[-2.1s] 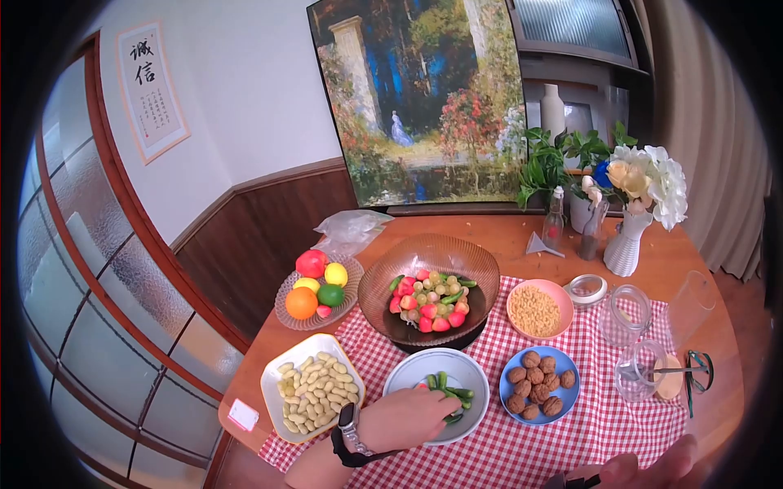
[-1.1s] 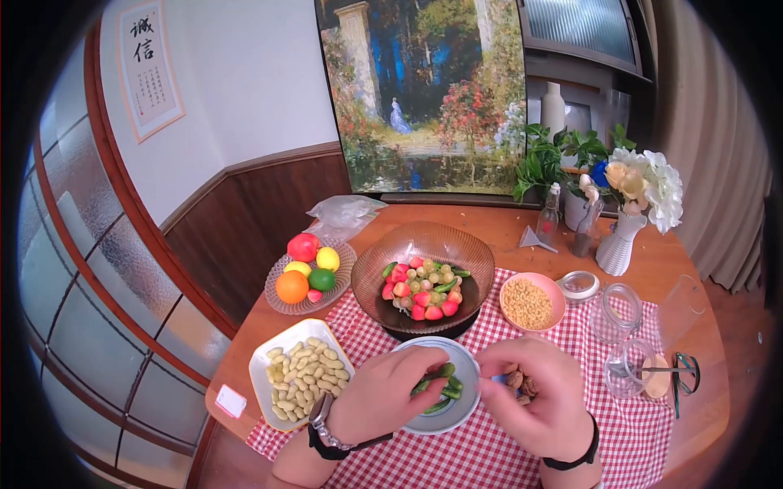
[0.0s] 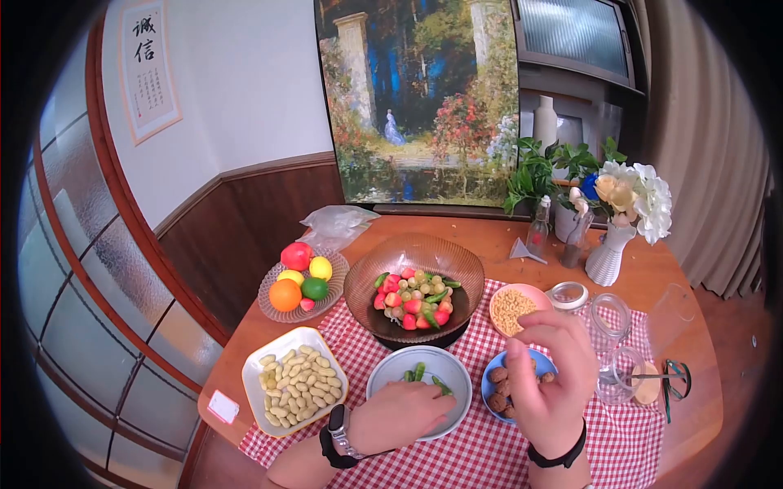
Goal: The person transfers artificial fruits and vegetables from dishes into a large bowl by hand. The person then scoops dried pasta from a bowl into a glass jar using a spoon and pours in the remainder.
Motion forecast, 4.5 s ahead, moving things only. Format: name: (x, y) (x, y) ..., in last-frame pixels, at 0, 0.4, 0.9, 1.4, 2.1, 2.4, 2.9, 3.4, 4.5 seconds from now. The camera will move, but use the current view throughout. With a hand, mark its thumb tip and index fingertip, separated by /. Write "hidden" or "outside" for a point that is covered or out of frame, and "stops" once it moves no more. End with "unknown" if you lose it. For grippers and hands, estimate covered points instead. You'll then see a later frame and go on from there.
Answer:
small red strawberry: (399, 385) (399, 385) hidden hidden hidden hidden (442, 390) (599, 361) hidden
small green cucumber: hidden hidden (440, 379) (620, 367) (449, 313) stops
left hand: (441, 423)/(444, 409) (425, 421)/(430, 409) (433, 397)/(429, 379) (422, 404)/(424, 385) (398, 394)/(401, 389) (402, 399)/(402, 387) (434, 411)/(419, 398) (427, 427)/(424, 400) (415, 404)/(422, 393)
right hand: (511, 348)/(521, 340) (514, 350)/(522, 347) (450, 390)/(462, 375) (606, 388)/(626, 374) (510, 333)/(510, 321) (483, 351)/(483, 340) (432, 410)/(455, 381) (556, 382)/(591, 360) (484, 359)/(491, 346)

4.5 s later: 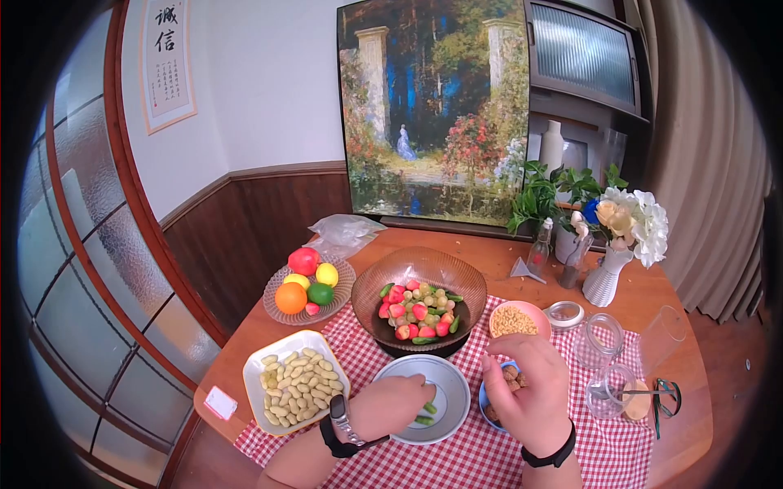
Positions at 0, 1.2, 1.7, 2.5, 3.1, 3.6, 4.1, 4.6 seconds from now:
small green cucumber: hidden (438, 405) (446, 414) (426, 299) stops
small green cucumber: hidden hidden hidden hidden hidden (433, 397) (622, 388) hidden
left hand: (416, 409)/(424, 399) (442, 419)/(451, 394) (445, 435)/(442, 400) (418, 423)/(424, 395) (408, 421)/(415, 404) (436, 410)/(431, 389) (430, 420)/(428, 393) (422, 425)/(444, 402)
right hand: (489, 364)/(496, 352) (491, 366)/(504, 341) (448, 420)/(457, 402) (516, 366)/(525, 353) (510, 367)/(515, 361) (444, 405)/(453, 386) (616, 415)/(633, 406) (508, 349)/(515, 337)

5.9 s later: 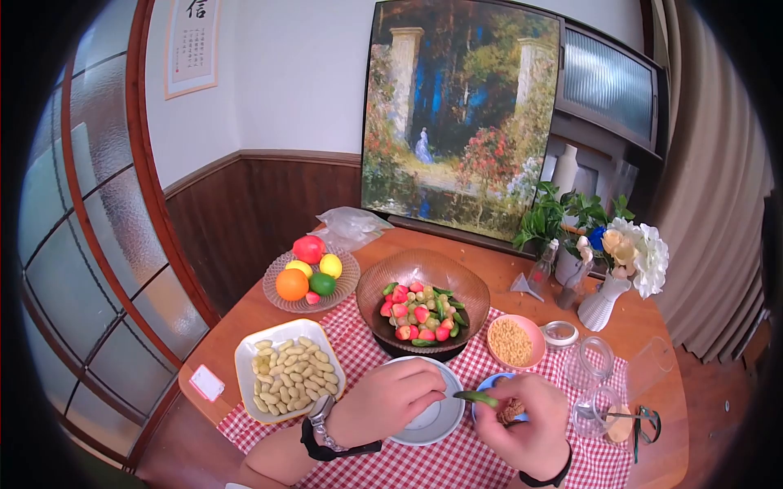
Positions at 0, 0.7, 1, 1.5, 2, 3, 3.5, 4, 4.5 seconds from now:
small green cucumber: (476, 397) (464, 306) hidden hidden hidden hidden hidden hidden hidden
small green cucumber: hidden hidden hidden (437, 422) (658, 472) hidden hidden hidden hidden
small green cucumber: hidden hidden hidden hidden hidden (408, 420) (428, 395) (447, 398) (623, 400)
left hand: (440, 402)/(442, 388) (439, 427)/(446, 415) (440, 425)/(449, 409) (448, 438)/(442, 413) (447, 436)/(441, 418) (404, 410)/(420, 404) (415, 402)/(428, 376) (437, 412)/(443, 370) (440, 446)/(446, 423)
right hand: (477, 415)/(490, 401) (508, 380)/(525, 358) (478, 403)/(492, 392) (453, 426)/(459, 415) outside (441, 436)/(447, 409) (433, 413)/(443, 380) (446, 410)/(456, 395) (607, 404)/(617, 386)

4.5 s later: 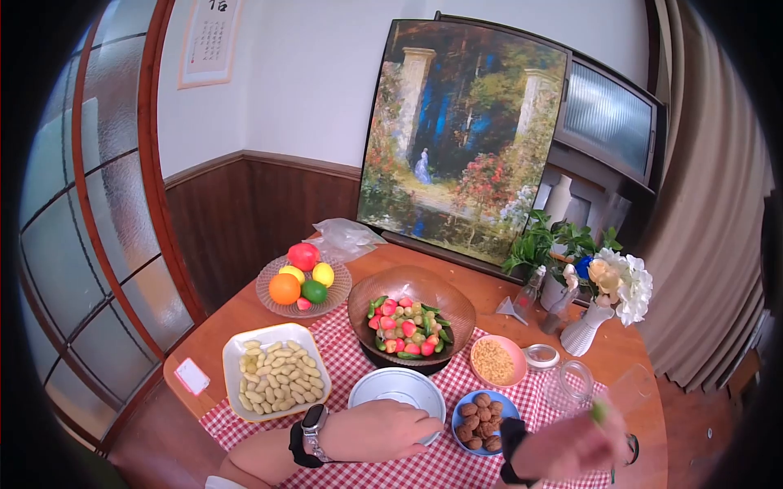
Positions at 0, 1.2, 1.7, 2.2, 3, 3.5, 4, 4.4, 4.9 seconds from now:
orange: (284, 289) (288, 290) (391, 342) outside (484, 472) (610, 426) (409, 291) stops
left hand: (422, 453)/(429, 431) (293, 306)/(288, 274) (403, 380)/(387, 304) outside outside/(462, 441) (360, 488)/(345, 454) (337, 474)/(333, 449) (413, 434)/(408, 422) (325, 308)/(321, 300)
right hand: (584, 417)/(593, 401) (566, 410)/(558, 412) (481, 401)/(509, 377) outside outside/(520, 471) (568, 459)/(623, 396) (581, 421)/(624, 355) (525, 389)/(525, 376) (478, 396)/(482, 390)

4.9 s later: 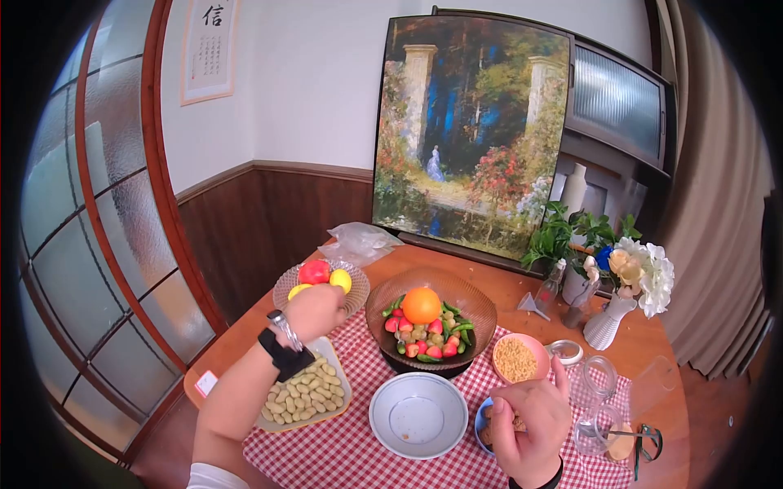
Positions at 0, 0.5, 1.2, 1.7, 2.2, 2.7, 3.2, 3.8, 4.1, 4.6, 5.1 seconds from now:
green lime: (332, 300) (333, 298) (384, 332) (431, 464) (537, 471) (552, 379) (467, 330) stops
small red strawberry: (322, 309) (322, 309) (322, 309) (322, 309) (322, 309) (322, 309) (322, 309) hidden hidden hidden (380, 313)
left hand: (341, 315)/(337, 308) (329, 311)/(329, 287) (388, 356)/(379, 310) (410, 479)/(422, 435) (409, 471)/(413, 446) (413, 470)/(412, 445) (414, 468)/(411, 443) (338, 302)/(338, 299) (327, 299)/(325, 298) (328, 303)/(323, 300) (385, 325)/(376, 304)
right hand: (497, 404)/(501, 398) (476, 405)/(477, 399) (446, 414)/(458, 385) outside/(443, 452) outside (518, 411)/(565, 389) (517, 412)/(527, 403) (470, 421)/(480, 412) (461, 421)/(472, 413) (453, 420)/(465, 411) (415, 420)/(424, 412)

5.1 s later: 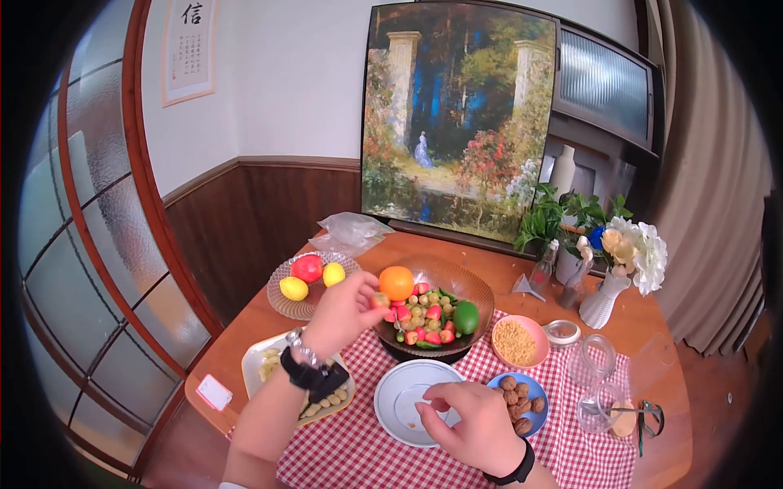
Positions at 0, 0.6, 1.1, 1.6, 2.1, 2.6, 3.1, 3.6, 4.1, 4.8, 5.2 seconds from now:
yellow lemon: (334, 275) (334, 275) (334, 275) (334, 275) (334, 275) (334, 275) (339, 275) (350, 267) (443, 383) (643, 407) (643, 408)
red apple: (307, 269) (307, 269) (307, 269) (307, 269) (307, 269) (314, 268) (319, 267) (327, 261) (409, 395) (428, 419) (431, 425)
small red strawberry: (379, 302) (448, 430) hidden hidden hidden hidden hidden hidden hidden hidden hidden
left hand: (384, 314)/(373, 294) (435, 445)/(431, 426) (428, 473)/(420, 446) (442, 467)/(412, 454) (419, 432)/(403, 416) (326, 293)/(334, 268) (329, 294)/(338, 263) (336, 286)/(347, 257) (426, 407)/(441, 354) (437, 445)/(440, 396) (436, 452)/(446, 407)
right hand: (423, 408)/(432, 399) (441, 447)/(469, 434) outside/(607, 439) (515, 387)/(519, 388) (483, 389)/(488, 391) (472, 385)/(480, 384) (462, 388)/(475, 376) (467, 385)/(477, 381) (435, 418)/(470, 358) (594, 441)/(653, 417) (590, 442)/(654, 413)

